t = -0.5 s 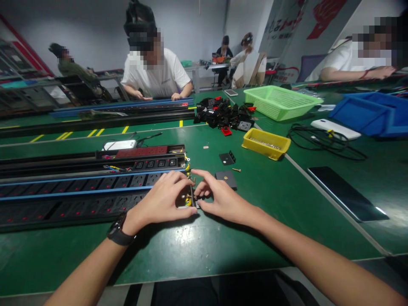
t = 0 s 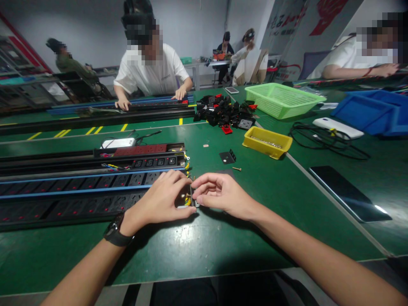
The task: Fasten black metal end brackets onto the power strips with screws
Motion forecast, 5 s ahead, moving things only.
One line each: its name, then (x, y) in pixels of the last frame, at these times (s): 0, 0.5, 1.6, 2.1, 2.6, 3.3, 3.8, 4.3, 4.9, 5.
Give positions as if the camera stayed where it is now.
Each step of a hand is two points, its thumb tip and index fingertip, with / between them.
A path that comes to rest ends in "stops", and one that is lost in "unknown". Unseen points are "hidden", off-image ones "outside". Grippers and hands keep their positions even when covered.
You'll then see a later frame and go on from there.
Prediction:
left hand: (196, 210)/(192, 188) (195, 209)/(193, 188) (200, 217)/(193, 186) (195, 209)/(192, 187) (195, 209)/(191, 189) (193, 209)/(189, 189) (194, 210)/(190, 189) (194, 210)/(191, 189) (198, 212)/(192, 187) (199, 214)/(192, 186)
right hand: (195, 203)/(193, 190) (196, 202)/(194, 192) (195, 198)/(193, 199) (196, 198)/(195, 200) (197, 197)/(198, 199) (197, 201)/(193, 196) (194, 201)/(196, 203) stops

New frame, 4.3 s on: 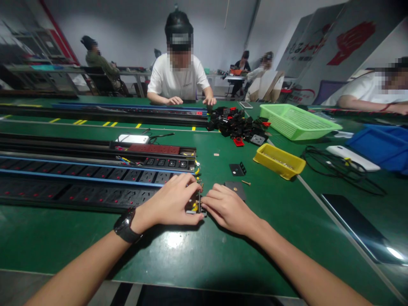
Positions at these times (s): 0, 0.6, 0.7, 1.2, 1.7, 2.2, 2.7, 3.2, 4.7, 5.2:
brass screw: hidden hidden hidden hidden hidden hidden hidden hidden (211, 182) (201, 188)
left hand: (201, 216)/(200, 194) (205, 219)/(202, 192) (206, 221)/(202, 192) (203, 214)/(202, 191) (204, 217)/(202, 189) (195, 184)/(195, 183) (192, 181)/(190, 184) (192, 180)/(189, 184) (190, 180)/(190, 182) (196, 190)/(199, 185)
right hand: (204, 207)/(205, 210) (203, 205)/(204, 209) (203, 204)/(204, 209) (200, 201)/(201, 202) (203, 204)/(204, 205) (203, 205)/(206, 209) (209, 202)/(209, 201) (209, 195)/(199, 186) (217, 186)/(215, 188) (211, 192)/(207, 194)

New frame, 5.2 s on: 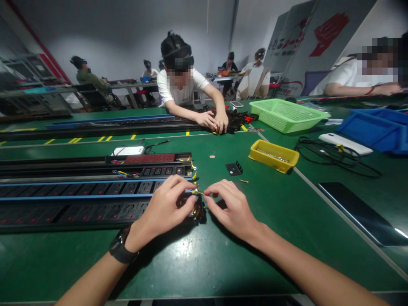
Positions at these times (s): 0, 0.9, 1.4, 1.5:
brass screw: (198, 193) (188, 186) (190, 189) (190, 189)
left hand: (193, 196)/(196, 191) (187, 184)/(185, 184) (187, 187)/(186, 185) (188, 187)/(188, 186)
right hand: (208, 196)/(205, 198) (218, 186)/(213, 183) (210, 192)/(201, 181) (208, 194)/(199, 183)

